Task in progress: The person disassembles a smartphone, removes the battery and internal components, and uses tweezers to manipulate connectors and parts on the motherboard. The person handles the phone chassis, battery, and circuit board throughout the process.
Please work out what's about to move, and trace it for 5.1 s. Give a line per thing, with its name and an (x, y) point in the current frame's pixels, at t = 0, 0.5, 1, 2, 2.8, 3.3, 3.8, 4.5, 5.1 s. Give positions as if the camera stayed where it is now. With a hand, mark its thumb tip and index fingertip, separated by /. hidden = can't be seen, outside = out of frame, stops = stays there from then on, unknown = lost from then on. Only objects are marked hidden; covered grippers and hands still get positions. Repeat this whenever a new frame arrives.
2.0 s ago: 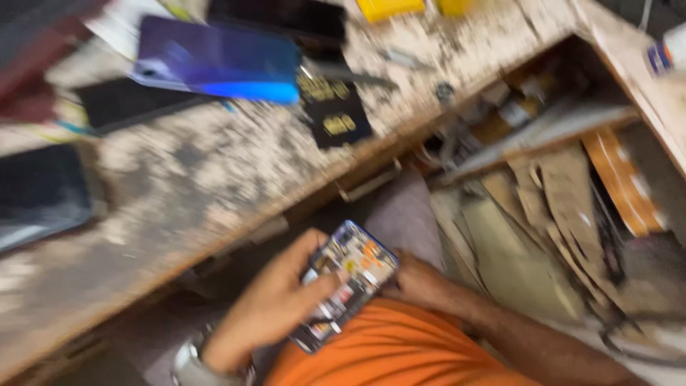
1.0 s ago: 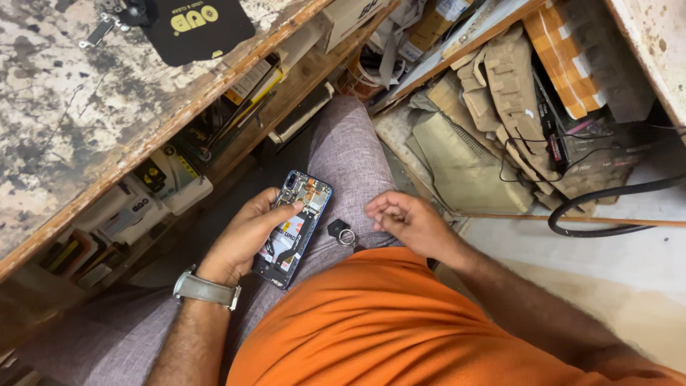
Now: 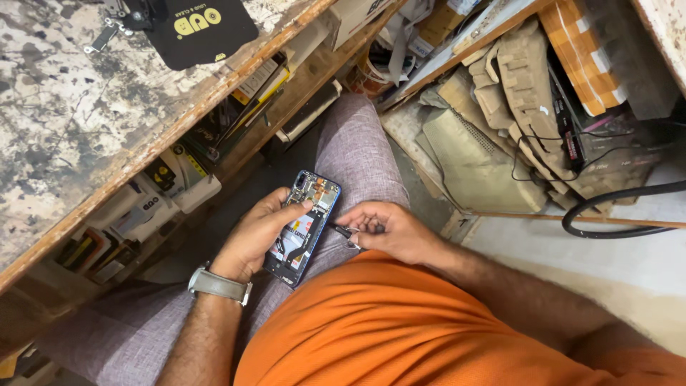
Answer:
opened blue smartphone with exposed internals: (301, 228) (308, 229) (316, 236) (317, 237) (323, 240) (324, 239) (327, 237) outside (30, 143)
black key with ring and ejector pin: (347, 234) (346, 243) (353, 245) (348, 251) (366, 239) (366, 239) (363, 236) (318, 223) (318, 223)
left hand: (307, 203)/(311, 200) (315, 205)/(319, 204) (321, 209)/(325, 214) (323, 210)/(329, 213) (333, 213)/(330, 221) (333, 213)/(333, 221) (335, 210)/(333, 214) outside outside
right hand: (352, 241)/(340, 226) (355, 240)/(345, 231) (372, 240)/(361, 235) (352, 245)/(347, 240) (371, 232)/(378, 227) (372, 234)/(378, 230) (369, 232)/(376, 232) (190, 82)/(174, 42) (86, 35)/(97, 45)

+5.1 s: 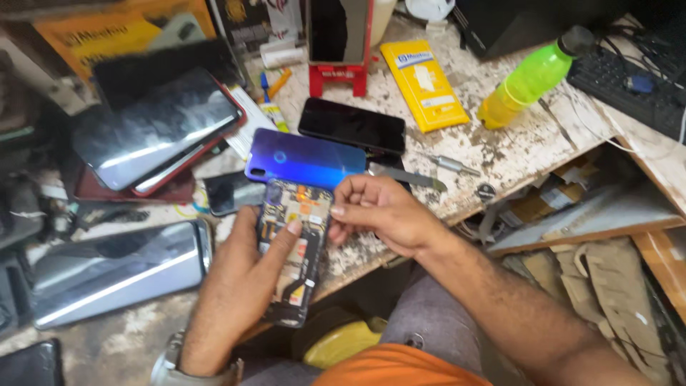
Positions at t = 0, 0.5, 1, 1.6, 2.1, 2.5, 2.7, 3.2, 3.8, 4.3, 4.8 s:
opened blue smartphone with exposed internals: (292, 252) (294, 246) (289, 242) (287, 243) (284, 244) (266, 240) (262, 242) (286, 253) (281, 257) (293, 259) (297, 264)
flat metal pry tool: (409, 177) (409, 177) (409, 177) (409, 177) (409, 177) (409, 177) (409, 177) (409, 177) (409, 177) (384, 173) (400, 170)
small SIM card tray: hidden hidden (335, 203) (334, 208) (330, 210) (314, 220) stops
left hand: (295, 224)/(269, 230) (296, 220)/(271, 221) (291, 214)/(268, 220) (289, 218)/(265, 221) (286, 218)/(264, 223) (263, 215)/(258, 212) (258, 219)/(252, 209) (278, 224)/(280, 211) (299, 243)/(274, 224) (313, 243)/(285, 227) (312, 244)/(288, 222)
right hand: (337, 209)/(338, 212) (339, 204)/(342, 196) (342, 202)/(333, 197) (339, 201)/(330, 197) (332, 203)/(330, 203) (326, 226)/(320, 209) (340, 227)/(324, 208) (342, 212)/(333, 188) (325, 237)/(316, 206) (395, 187)/(393, 171) (406, 168)/(405, 160)

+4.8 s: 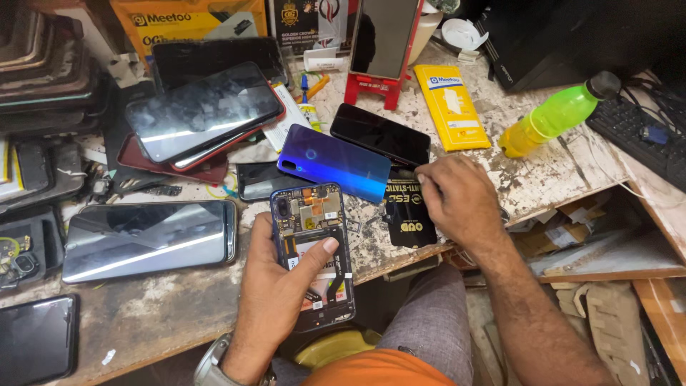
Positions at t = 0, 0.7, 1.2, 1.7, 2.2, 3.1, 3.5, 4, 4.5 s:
opened blue smartphone with exposed internals: (313, 257) (312, 259) (311, 255) (298, 289) (325, 290) (326, 289) (327, 296) (276, 236) (272, 241)
flat metal pry tool: (422, 179) (413, 159) (370, 211) (388, 208) (399, 220) (383, 217) (377, 225) (382, 249) (365, 265)
left hand: (331, 239)/(308, 216) (328, 245)/(306, 222) (324, 245)/(299, 215) (286, 260)/(302, 215) (338, 276)/(330, 242) (340, 278)/(331, 237) (341, 294)/(335, 251) (296, 283)/(242, 217) (282, 235)/(264, 224)
right hand: (423, 178)/(423, 171) (405, 162)/(407, 155) (365, 214)/(367, 208) (385, 212)/(385, 202) (382, 221)/(380, 210) (374, 220)/(373, 204) (352, 246)/(343, 223) (343, 257)/(346, 238) (330, 280)/(329, 257)

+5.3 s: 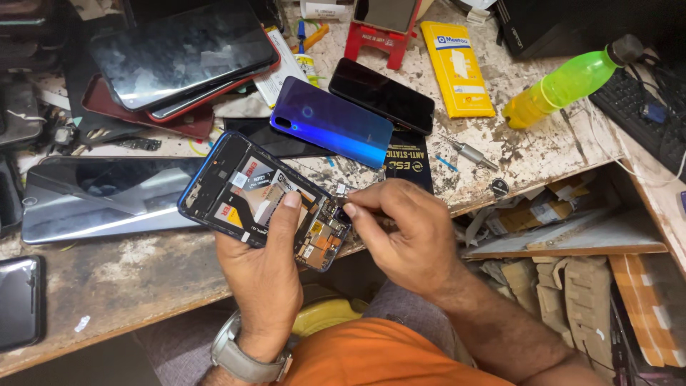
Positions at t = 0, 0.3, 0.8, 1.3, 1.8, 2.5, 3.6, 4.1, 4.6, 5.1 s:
opened blue smartphone with exposed internals: (267, 202) (268, 200) (268, 200) (266, 199) (271, 201) (256, 197) (315, 244) (311, 243) (315, 247) (318, 250)
flat metal pry tool: (370, 212) (368, 213) (343, 199) (354, 192) (355, 192) (386, 215) (378, 210) (390, 198) (380, 210) (346, 218)
left hand: (289, 201)/(279, 191) (292, 201)/(282, 193) (292, 199)/(286, 188) (288, 197)/(272, 184) (291, 198)/(275, 185) (255, 207)/(247, 183) (322, 242)/(329, 220) (316, 231)/(323, 221) (322, 237)/(329, 225) (330, 240)/(332, 226)
right hand: (351, 209)/(356, 200) (348, 208)/(353, 202) (340, 206)/(347, 197) (342, 196)/(344, 189) (343, 194)/(342, 193) (342, 234)/(347, 196) (350, 230)/(339, 212) (381, 213)/(366, 170) (369, 212)/(359, 201) (352, 225)/(339, 211)

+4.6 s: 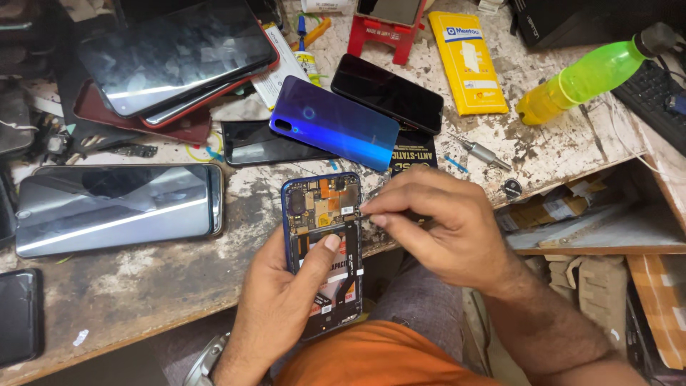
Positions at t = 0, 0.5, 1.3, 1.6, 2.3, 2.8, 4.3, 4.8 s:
opened blue smartphone with exposed internals: (323, 252) (326, 256) (325, 254) (325, 252) (309, 246) (304, 247) (315, 257) (319, 259)
flat metal pry tool: (391, 216) (356, 224) (340, 229) (340, 227) (387, 205) (378, 224) (361, 221) (327, 242)
left hand: (330, 242)/(336, 229) (338, 246)/(340, 230) (333, 242)/(337, 222) (333, 241)/(336, 224) (314, 240)/(317, 215) (326, 242)/(318, 217) (335, 252)/(326, 222) (331, 262)/(324, 225)
right hand: (380, 218)/(370, 206) (362, 232)/(348, 217) (356, 249)/(346, 228) (354, 244)/(348, 229) (375, 210)/(375, 201) (359, 227)/(341, 211) (345, 238)/(340, 213) (313, 258)/(306, 234)

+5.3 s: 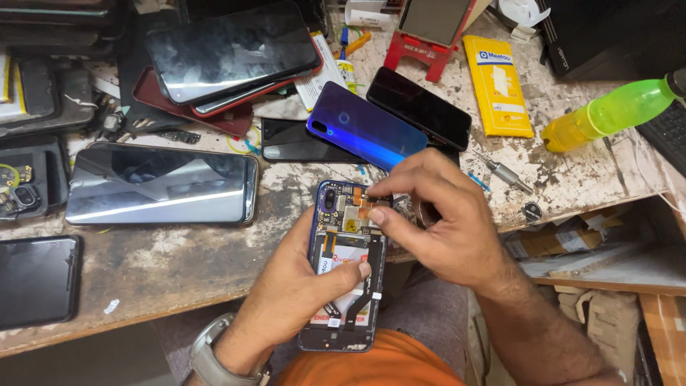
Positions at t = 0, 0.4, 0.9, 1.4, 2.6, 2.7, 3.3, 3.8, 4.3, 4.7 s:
opened blue smartphone with exposed internals: (346, 266) (350, 267) (353, 267) (359, 254) (354, 242) (348, 254) (342, 254) (347, 233) stops
flat metal pry tool: (399, 204) (420, 207) hidden hidden hidden hidden hidden hidden hidden hidden
left hand: (362, 267)/(356, 212) (364, 273)/(362, 216) (358, 277)/(359, 229) (369, 260)/(369, 217) (356, 251)/(344, 207) (360, 254)/(353, 210) (354, 248)/(342, 222) (335, 210)/(350, 190) (354, 217)/(352, 195) (356, 224)/(355, 195)
right hand: (374, 214)/(377, 189) (383, 214)/(373, 181) (434, 210)/(444, 158) (525, 140)/(546, 104) (537, 104)/(565, 76) (539, 126)/(570, 99) (434, 218)/(422, 179) (399, 231)/(394, 219) (394, 201)/(392, 191) (389, 220)/(370, 195)

